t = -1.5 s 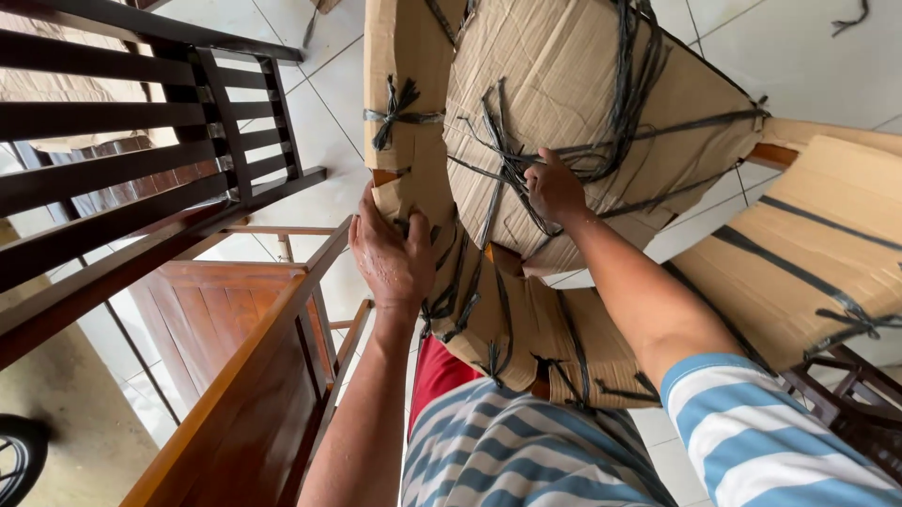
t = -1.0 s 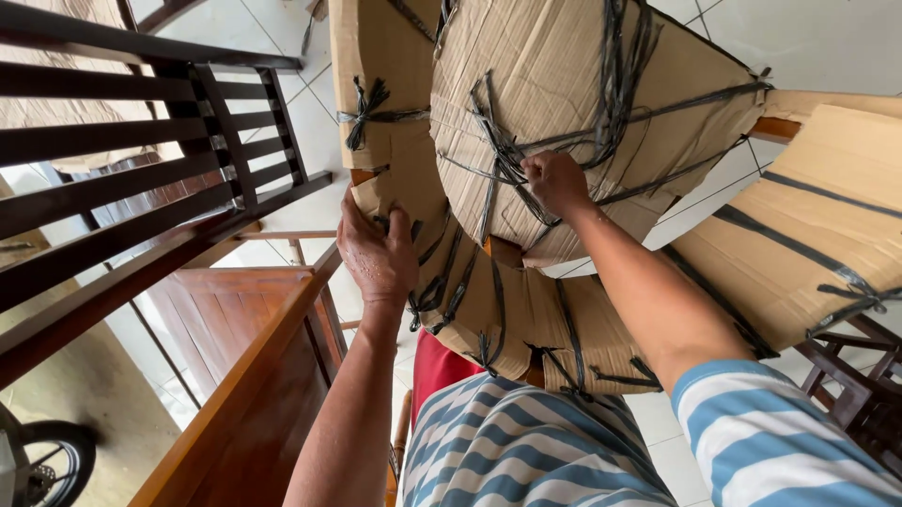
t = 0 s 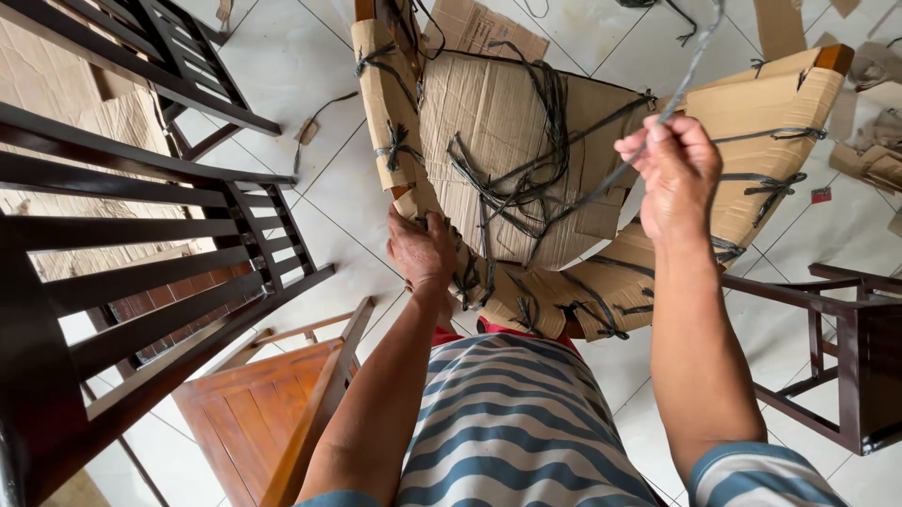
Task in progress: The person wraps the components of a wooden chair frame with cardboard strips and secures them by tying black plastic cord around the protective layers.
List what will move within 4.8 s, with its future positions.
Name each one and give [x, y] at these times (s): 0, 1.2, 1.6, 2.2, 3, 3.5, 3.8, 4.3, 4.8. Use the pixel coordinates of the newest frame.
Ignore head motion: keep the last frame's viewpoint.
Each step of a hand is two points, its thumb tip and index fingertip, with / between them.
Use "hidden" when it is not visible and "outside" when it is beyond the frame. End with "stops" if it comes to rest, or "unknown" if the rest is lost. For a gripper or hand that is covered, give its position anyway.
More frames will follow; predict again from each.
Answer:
black plastic cord piece: [631, 162] [473, 215] [436, 239] [438, 240] [422, 202] [437, 203] [445, 208] [447, 217] [427, 214]
left hand: [431, 216]/[397, 205] [392, 207]/[385, 198] [413, 242]/[415, 245] [402, 225]/[413, 229] [352, 216]/[369, 220] [377, 212]/[388, 217] [376, 209]/[386, 215] [377, 232]/[390, 234] [395, 216]/[405, 223]
right hand: [656, 125]/[652, 118] [474, 212]/[472, 214] [479, 227]/[479, 229] [488, 234]/[486, 240] [493, 185]/[497, 194] [509, 180]/[510, 193] [522, 182]/[521, 194] [491, 206]/[495, 210] [451, 219]/[456, 220]

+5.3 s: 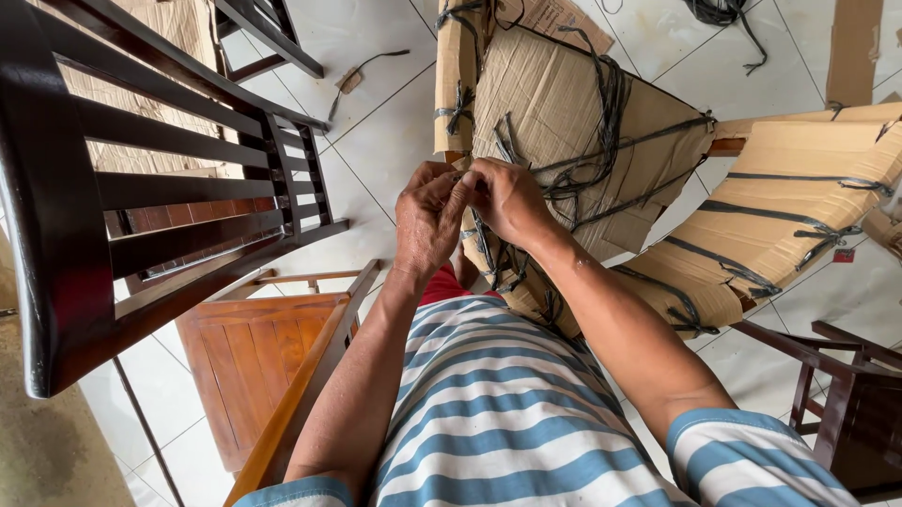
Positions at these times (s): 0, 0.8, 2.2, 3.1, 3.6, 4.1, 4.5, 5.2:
black plastic cord piece: [467, 175] [462, 177] [464, 183] [470, 181] [463, 187] [455, 196] stops
left hand: [471, 174]/[473, 187] [454, 179]/[444, 168] [461, 189]/[463, 182] [471, 185]/[469, 186] [454, 178]/[461, 189] [446, 177]/[460, 193] [450, 208]/[443, 184] [456, 194]/[448, 202]

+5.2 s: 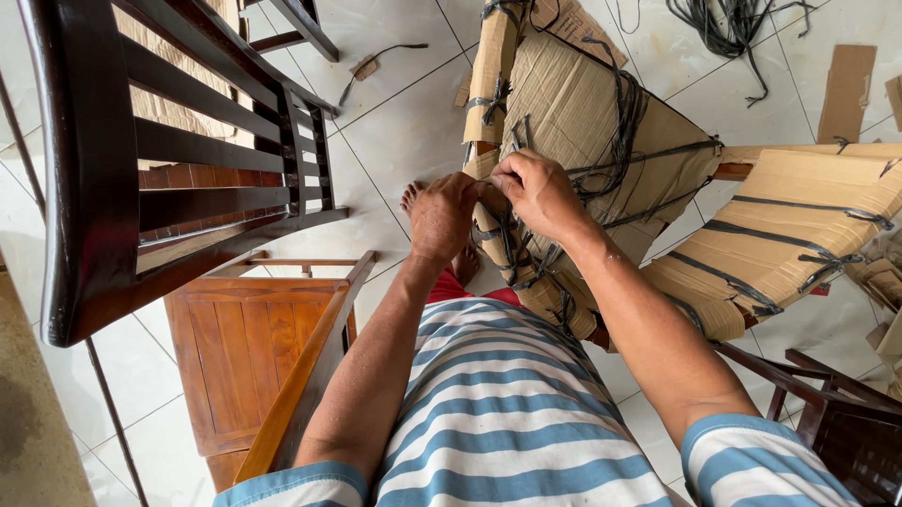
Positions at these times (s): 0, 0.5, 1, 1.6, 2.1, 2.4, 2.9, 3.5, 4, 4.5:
left hand: [484, 185]/[474, 192] [468, 189]/[460, 196] [487, 159]/[488, 177] [510, 188]/[508, 176] [507, 187]/[507, 180] [502, 184]/[503, 178] [487, 181]/[482, 163] [489, 194]/[476, 151] [485, 190]/[470, 147] [485, 184]/[481, 172]
right hand: [497, 177]/[495, 178] [520, 175]/[522, 179] [536, 179]/[536, 185] [511, 168]/[512, 177] [498, 170]/[490, 168] [497, 170]/[491, 172] [499, 181]/[492, 172] [503, 174]/[499, 167] [496, 183]/[491, 174] [500, 184]/[493, 185]

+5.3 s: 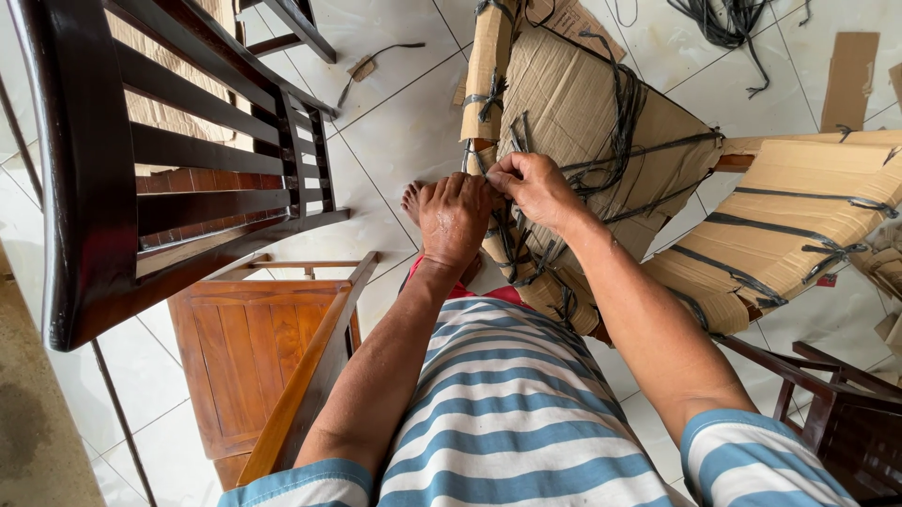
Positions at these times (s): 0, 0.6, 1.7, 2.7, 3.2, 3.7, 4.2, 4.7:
black plastic cord piece: [488, 177] [486, 180] [450, 186] stops
black plastic cord piece: hidden hidden [551, 153] [526, 167] [528, 177] [589, 111] [593, 166] [558, 174]
left hand: [488, 185]/[479, 190] [471, 197]/[465, 199] [501, 99]/[457, 74] [519, 66]/[477, 39] [516, 63]/[476, 42] [506, 52]/[476, 41] [553, 124]/[543, 119] [559, 145]/[563, 155]
right hand: [485, 178]/[485, 179] [500, 159]/[508, 165] [546, 170]/[542, 168] [529, 175]/[528, 170] [524, 192]/[522, 185] [593, 128]/[583, 112] [616, 174]/[599, 158] [581, 197]/[562, 184]

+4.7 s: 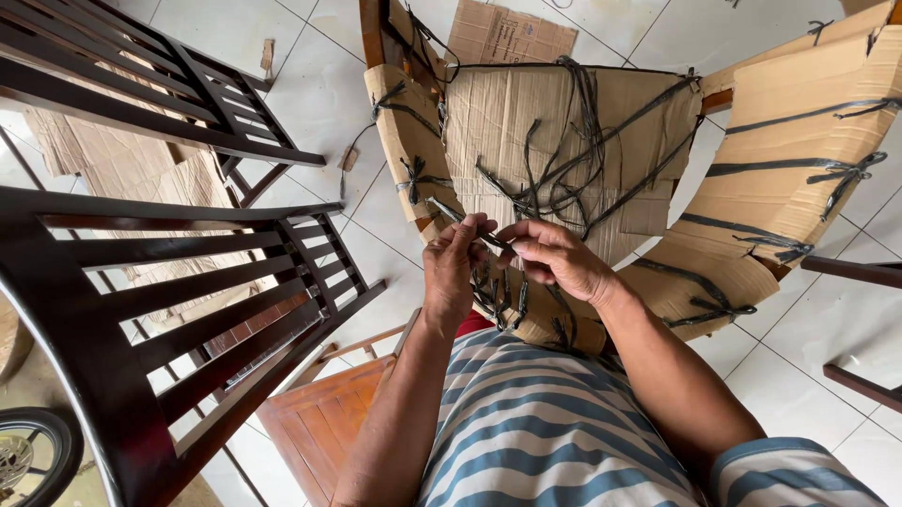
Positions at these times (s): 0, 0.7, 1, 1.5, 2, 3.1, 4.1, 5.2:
black plastic cord piece: [486, 237] [541, 216] [535, 210] [484, 206] hidden [442, 230] [442, 220] [368, 227]
left hand: [473, 215]/[485, 218] [379, 230]/[400, 229] [376, 248]/[385, 249] [395, 315]/[401, 318] [422, 272]/[431, 270] [413, 223]/[423, 223] [353, 222]/[367, 220] [405, 220]/[415, 216]
right hand: [514, 250]/[498, 241] [552, 219]/[550, 220] [544, 221]/[543, 221] [487, 208]/[490, 208] [465, 222]/[471, 226] [482, 227]/[490, 227] [483, 197]/[493, 210] [334, 233]/[351, 243]

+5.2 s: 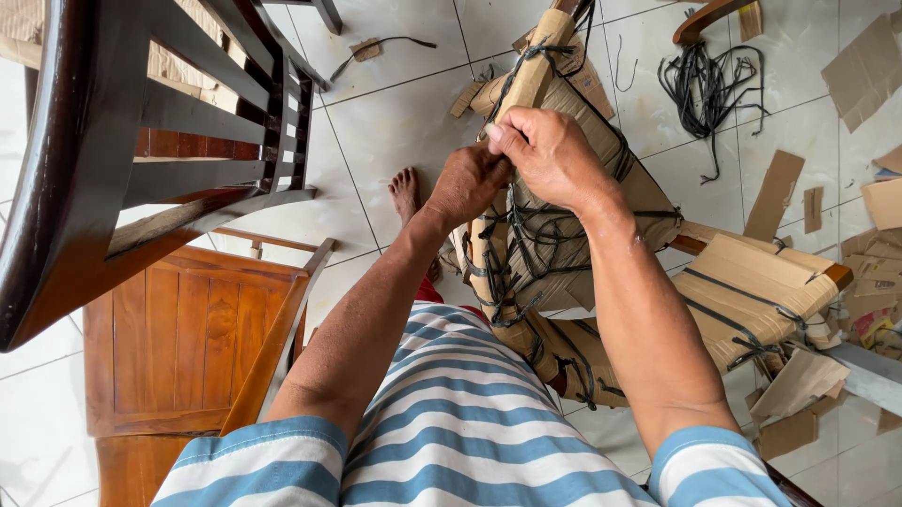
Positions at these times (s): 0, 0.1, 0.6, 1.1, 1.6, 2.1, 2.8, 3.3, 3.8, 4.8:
black plastic cord piece: [493, 144] [495, 143] [487, 135] [485, 134] [485, 135] [512, 149] [531, 171] [517, 154] [505, 147] [503, 169]
left hand: [514, 162]/[516, 165] [511, 148]/[508, 172] [522, 146]/[517, 172] [513, 145]/[508, 164] [518, 130]/[515, 153] [514, 141]/[503, 172] [520, 139]/[510, 160] [513, 144]/[500, 165] [510, 138]/[499, 159] [487, 162]/[498, 142]
right hand: [494, 128]/[492, 149] [527, 101]/[500, 107] [520, 147]/[516, 146] [528, 154]/[523, 160] [527, 146]/[524, 150] [548, 133]/[543, 141] [581, 176]/[577, 181] [573, 160]/[568, 131] [502, 167]/[520, 139] [516, 176]/[512, 177]

